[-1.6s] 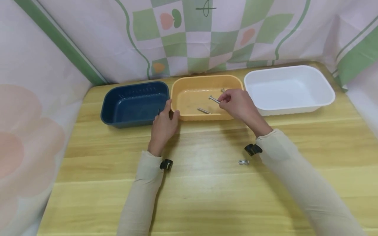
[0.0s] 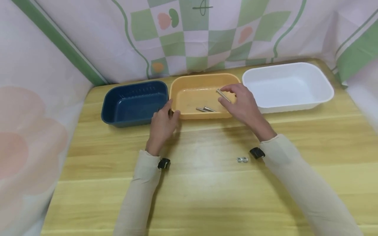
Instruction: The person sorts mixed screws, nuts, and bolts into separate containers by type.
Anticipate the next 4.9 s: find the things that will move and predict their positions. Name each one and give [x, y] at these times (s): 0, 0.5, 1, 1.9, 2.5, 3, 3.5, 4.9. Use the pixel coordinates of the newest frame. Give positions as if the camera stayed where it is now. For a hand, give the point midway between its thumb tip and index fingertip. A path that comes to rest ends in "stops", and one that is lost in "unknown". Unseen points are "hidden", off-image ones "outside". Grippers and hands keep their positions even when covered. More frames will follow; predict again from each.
left hand: [183, 104] [197, 114] [213, 118] [239, 143] [239, 151] [237, 152] [237, 155] [242, 159]
right hand: [228, 95] [242, 94] [272, 88] [333, 86] [344, 83] [336, 85] stops

